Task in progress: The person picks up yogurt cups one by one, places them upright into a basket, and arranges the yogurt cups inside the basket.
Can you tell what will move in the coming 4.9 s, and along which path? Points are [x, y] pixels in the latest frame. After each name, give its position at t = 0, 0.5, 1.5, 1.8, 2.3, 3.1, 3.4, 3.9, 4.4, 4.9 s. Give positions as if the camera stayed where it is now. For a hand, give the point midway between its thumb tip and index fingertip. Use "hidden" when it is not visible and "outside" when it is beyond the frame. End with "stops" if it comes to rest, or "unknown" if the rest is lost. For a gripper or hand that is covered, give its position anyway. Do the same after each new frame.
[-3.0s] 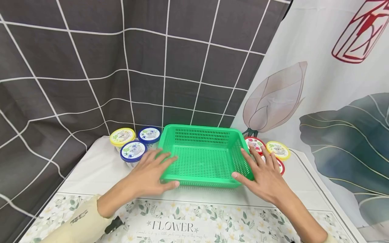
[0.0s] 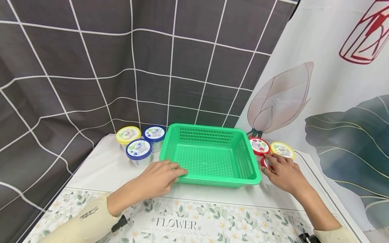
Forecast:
red-lidded yogurt cup: [270, 167] [270, 167] [273, 171] [274, 171] [274, 172] [275, 173] [277, 171] [278, 165] [277, 160] [272, 154]
right hand: [268, 163] [269, 162] [270, 165] [270, 166] [270, 169] [272, 168] [272, 166] [273, 159] [272, 154] [266, 149]

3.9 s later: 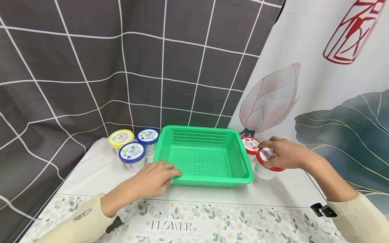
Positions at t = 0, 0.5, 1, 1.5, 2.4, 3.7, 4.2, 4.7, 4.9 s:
red-lidded yogurt cup: [268, 162] [266, 157] [262, 152] [254, 151] [242, 151] [233, 159] [230, 164] [229, 166] [228, 166]
right hand: [265, 158] [263, 152] [258, 148] [250, 148] [239, 150] [230, 156] [226, 162] [225, 167] [225, 167]

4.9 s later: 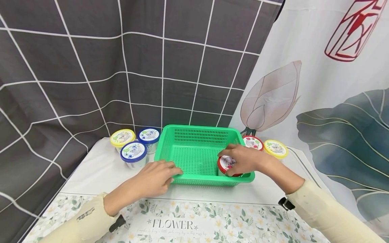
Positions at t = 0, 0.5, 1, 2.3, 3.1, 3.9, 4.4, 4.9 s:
right hand: [225, 166] [224, 166] [224, 166] [228, 158] [243, 152] [252, 147] [259, 146] [265, 148]

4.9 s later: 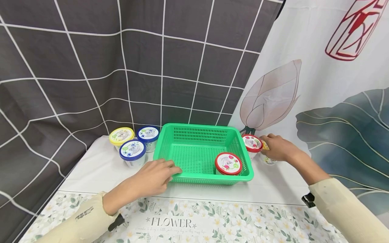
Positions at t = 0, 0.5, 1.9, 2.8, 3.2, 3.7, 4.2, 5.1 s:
yellow-lidded yogurt cup: [270, 153] [272, 152] [273, 152] [273, 151] [274, 152] [273, 152] [276, 149] [278, 142]
right hand: [264, 147] [268, 148] [270, 149] [270, 145] [270, 145] [271, 146] [273, 142] [275, 134]

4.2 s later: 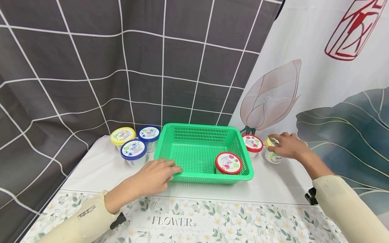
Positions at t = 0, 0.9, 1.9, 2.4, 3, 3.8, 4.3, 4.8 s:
yellow-lidded yogurt cup: [275, 148] [277, 141] [270, 130] [261, 128] [246, 127] [234, 132] [230, 137] [228, 140]
right hand: [274, 142] [275, 133] [268, 126] [259, 124] [244, 123] [232, 128] [228, 133] [225, 137]

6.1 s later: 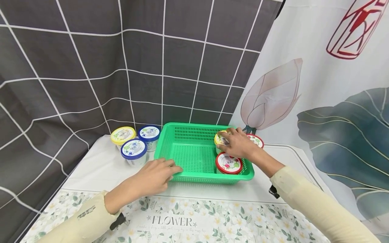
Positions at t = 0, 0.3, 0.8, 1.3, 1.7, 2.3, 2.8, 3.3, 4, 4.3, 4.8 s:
right hand: [220, 140] [219, 140] [218, 141] [218, 141] [218, 141] [218, 141] [218, 141] [220, 138] [228, 137] [233, 136] [242, 135]

